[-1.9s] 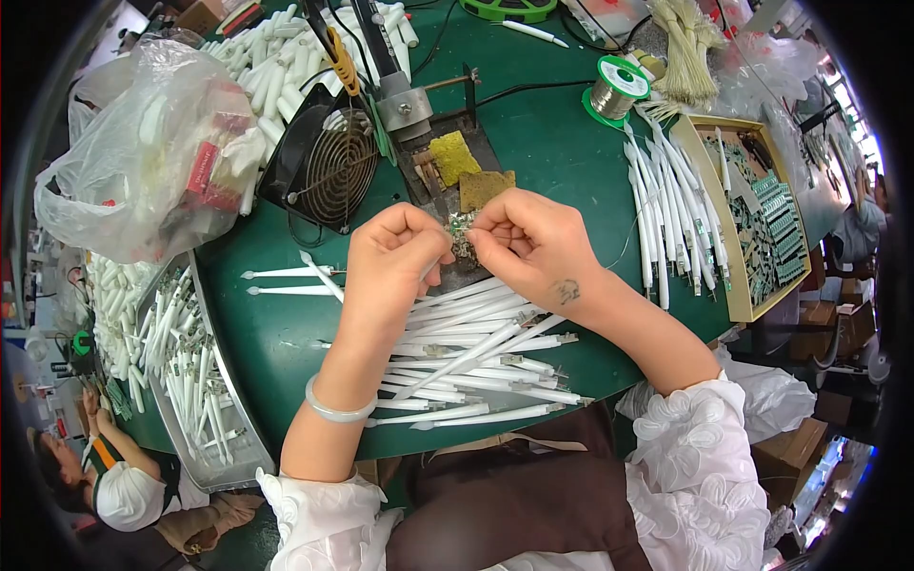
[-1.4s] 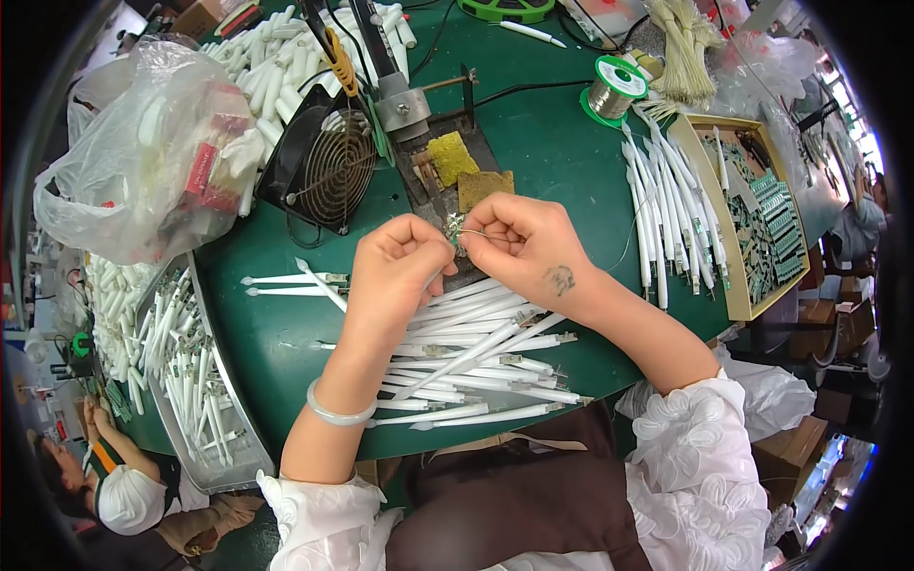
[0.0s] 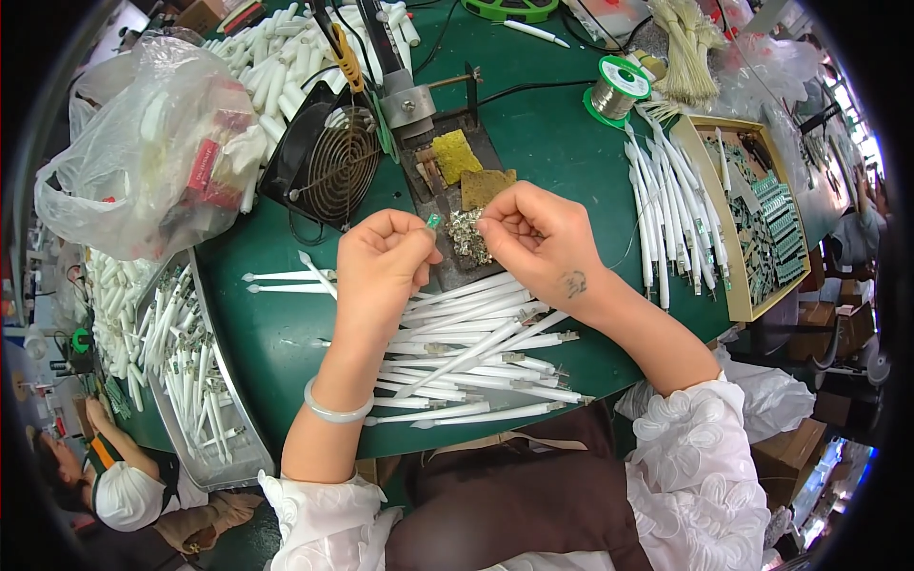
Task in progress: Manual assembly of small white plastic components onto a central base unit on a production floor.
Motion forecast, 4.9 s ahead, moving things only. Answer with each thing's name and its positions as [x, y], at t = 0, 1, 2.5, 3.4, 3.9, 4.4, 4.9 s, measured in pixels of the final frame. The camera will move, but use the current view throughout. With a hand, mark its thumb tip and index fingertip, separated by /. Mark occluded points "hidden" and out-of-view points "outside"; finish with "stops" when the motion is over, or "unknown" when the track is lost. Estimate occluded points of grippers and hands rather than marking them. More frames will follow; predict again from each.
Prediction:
white LED candle stick with circuit board: [426, 243] [250, 321] [287, 267] stops
white LED candle stick with circuit board: [326, 283] [326, 283] [347, 374] [393, 320] [456, 313] [453, 295] [455, 299]
thin silver solder wire: [487, 220] [506, 225] [498, 245] [491, 265] [486, 277] [487, 282] [482, 289]
left hand: [430, 234]/[429, 235] [212, 299]/[207, 271] [339, 390]/[337, 360] [387, 323]/[393, 301] [428, 317]/[421, 294] [462, 294]/[462, 291] [456, 287]/[456, 293]
right hand: [483, 227]/[491, 227] [504, 232]/[510, 233] [498, 252]/[502, 249] [491, 328]/[481, 299] [478, 290]/[482, 282] [495, 282]/[488, 269] [487, 285]/[485, 286]

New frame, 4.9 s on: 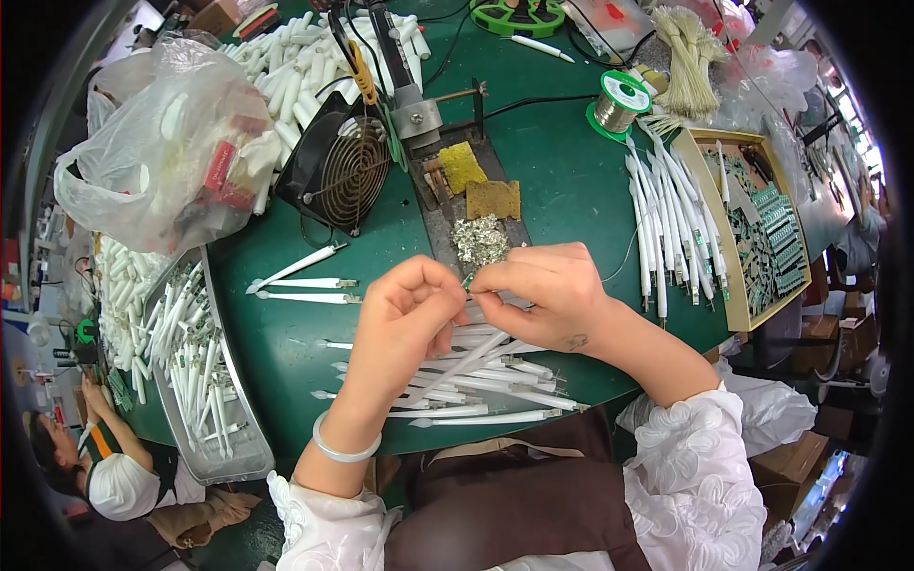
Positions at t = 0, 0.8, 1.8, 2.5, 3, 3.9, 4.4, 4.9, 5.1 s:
white LED candle stick with circuit board: [457, 303] [454, 297] [432, 285] [435, 278] [436, 279] [436, 270] [424, 273] [360, 296] [285, 321]
thin silver solder wire: [483, 293] [475, 268] [479, 242] [481, 233] [483, 233] [479, 234] [507, 199] [499, 183] [509, 179]
left hand: [458, 291]/[458, 296] [456, 287]/[453, 290] [446, 251]/[436, 260] [448, 244]/[436, 255] [447, 248]/[440, 257] [438, 238]/[443, 247] [431, 248]/[429, 256] [371, 304]/[371, 288] [310, 313]/[310, 299]
right hand: [488, 290]/[486, 290] [478, 279]/[479, 265] [474, 253]/[487, 249] [477, 241]/[491, 239] [477, 245]/[488, 240] [477, 243]/[486, 238] [502, 213]/[507, 206] [503, 200]/[504, 180] [492, 197]/[493, 194]

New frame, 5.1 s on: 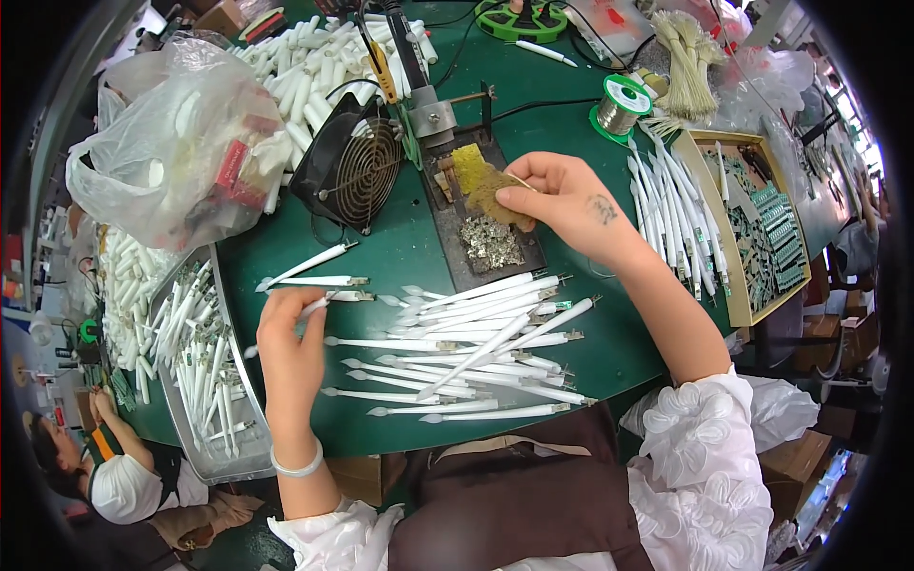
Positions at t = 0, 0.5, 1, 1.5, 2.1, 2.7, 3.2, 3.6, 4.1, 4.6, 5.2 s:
white LED candle stick with circuit board: hidden hidden [492, 304] [479, 296] [473, 286] [468, 284] [470, 285] [468, 284] [469, 283] [460, 275] [455, 256]
thin silver solder wire: [517, 180] [518, 195] [544, 222] [529, 256] [510, 265] [507, 271] [501, 275] [496, 276] [495, 270] [501, 246] [493, 236]
left hand: [321, 311]/[321, 297] [329, 310]/[327, 291] [482, 318]/[482, 302] [491, 294]/[486, 289] [473, 277]/[476, 279] [481, 283]/[481, 279] [479, 280]/[479, 281] [478, 288]/[477, 284] [475, 284]/[475, 284] [461, 268]/[465, 269] [458, 242]/[460, 242]
right hand: [500, 196]/[501, 194] [498, 212]/[500, 206] [543, 254]/[542, 245] [518, 275]/[525, 270] [515, 270]/[504, 264] [507, 279]/[498, 268] [505, 277]/[497, 270] [505, 279]/[499, 272] [503, 279]/[500, 272] [503, 259]/[505, 247] [494, 244]/[499, 235]

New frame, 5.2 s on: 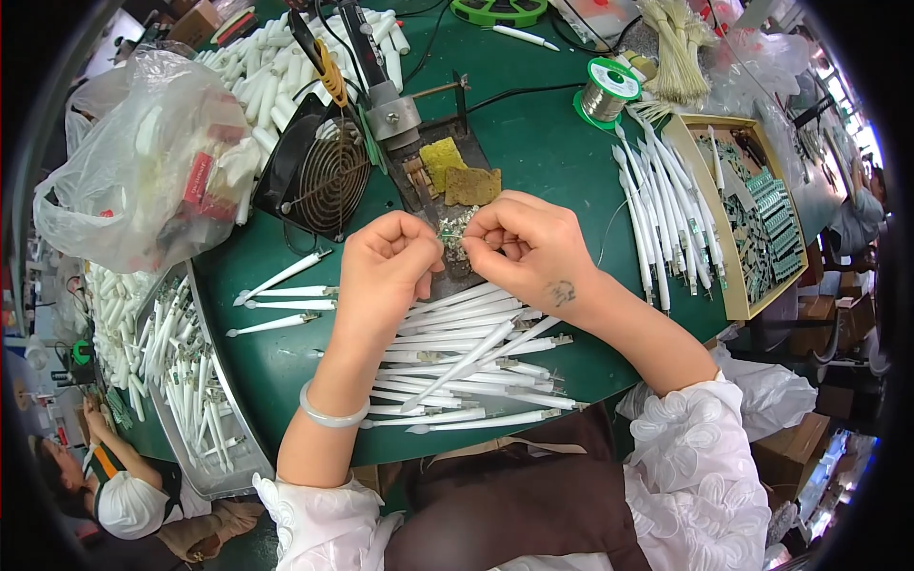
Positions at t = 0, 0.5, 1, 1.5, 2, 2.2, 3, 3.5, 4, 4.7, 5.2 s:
white LED candle stick with circuit board: [427, 267] [427, 267] [423, 269] [422, 267] [316, 317] [289, 357] [281, 332] stops
white LED candle stick with circuit board: [460, 364] [460, 364] [460, 364] [460, 364] [460, 364] [460, 364] [450, 300] [451, 300] [443, 287] [422, 271] [428, 277]
thin silver solder wire: [471, 238] [475, 240] [469, 237] [468, 239] [523, 271] [525, 288] [488, 292] [482, 288] [480, 261] [467, 239] [480, 239]
left hand: [434, 246]/[436, 246] [435, 251]/[434, 251] [433, 241]/[433, 243] [432, 241]/[432, 242] [337, 311]/[338, 311] [306, 341]/[305, 335] [460, 302]/[456, 296] [459, 300]/[456, 292] [444, 278]/[449, 278] [430, 244]/[435, 248] [433, 251]/[437, 256]
right hand: [473, 246]/[477, 237] [475, 246]/[479, 240] [470, 247]/[474, 239] [472, 246]/[475, 240] [536, 290]/[530, 278] [542, 313]/[529, 301] [493, 292]/[486, 288] [486, 292]/[483, 284] [484, 271]/[485, 261] [470, 249]/[478, 241] [473, 246]/[480, 236]

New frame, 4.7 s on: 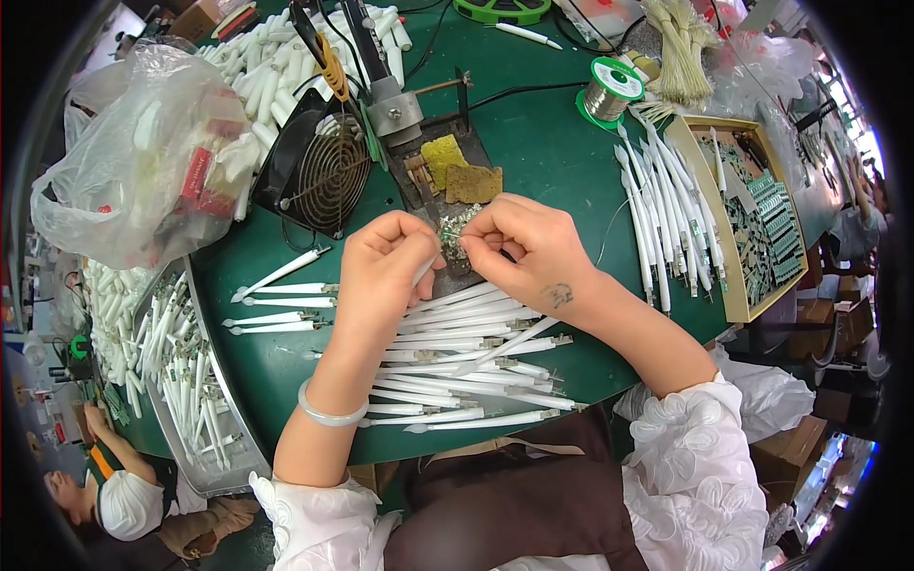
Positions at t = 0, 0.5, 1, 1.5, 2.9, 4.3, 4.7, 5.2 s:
white LED candle stick with circuit board: [423, 268] [428, 276] [434, 275] [427, 266] [312, 312] [287, 367] stops
thin silver solder wire: [468, 237] [482, 237] [475, 234] [468, 241] [541, 234] [498, 278] [494, 273] [488, 274]
left hand: [431, 242]/[436, 245] [434, 249]/[438, 254] [442, 258]/[442, 260] [437, 249]/[436, 250] [327, 308]/[326, 310] [468, 296]/[465, 283] [466, 283]/[468, 280] [461, 287]/[461, 280]
right hand: [471, 247]/[480, 240] [474, 244]/[481, 234] [464, 249]/[470, 244] [466, 249]/[477, 247] [542, 255]/[547, 247] [500, 285]/[488, 274] [497, 278]/[484, 267] [492, 274]/[489, 269]

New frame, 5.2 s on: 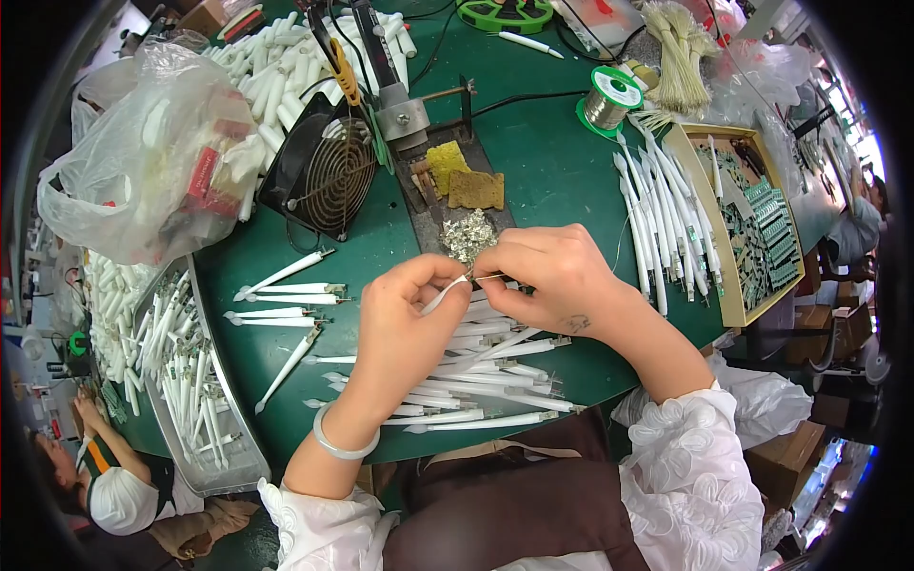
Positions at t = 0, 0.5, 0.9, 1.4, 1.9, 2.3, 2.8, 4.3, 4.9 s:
white LED candle stick with circuit board: [441, 295] [446, 290] [442, 286] [433, 271] [431, 264] [433, 261] [430, 264] [291, 344] [273, 340]
white LED candle stick with circuit board: hidden hidden hidden hidden hidden hidden hidden [475, 314] [456, 301]
thin silver solder wire: [488, 277] [487, 278] [481, 270] [478, 238] [470, 239] [473, 237] [472, 241] [539, 278] [514, 273]
left hand: [462, 290]/[462, 283] [463, 285]/[462, 281] [455, 277]/[454, 277] [440, 254]/[440, 257] [438, 244]/[439, 249] [441, 246]/[439, 250] [432, 250]/[436, 250] [302, 342]/[300, 332] [467, 305]/[468, 286]
right hand: [492, 277]/[490, 272] [489, 277]/[491, 272] [483, 274]/[483, 262] [478, 253]/[483, 241] [470, 247]/[476, 241] [471, 244]/[477, 238] [472, 249]/[478, 244] [563, 302]/[561, 285] [513, 285]/[512, 274]

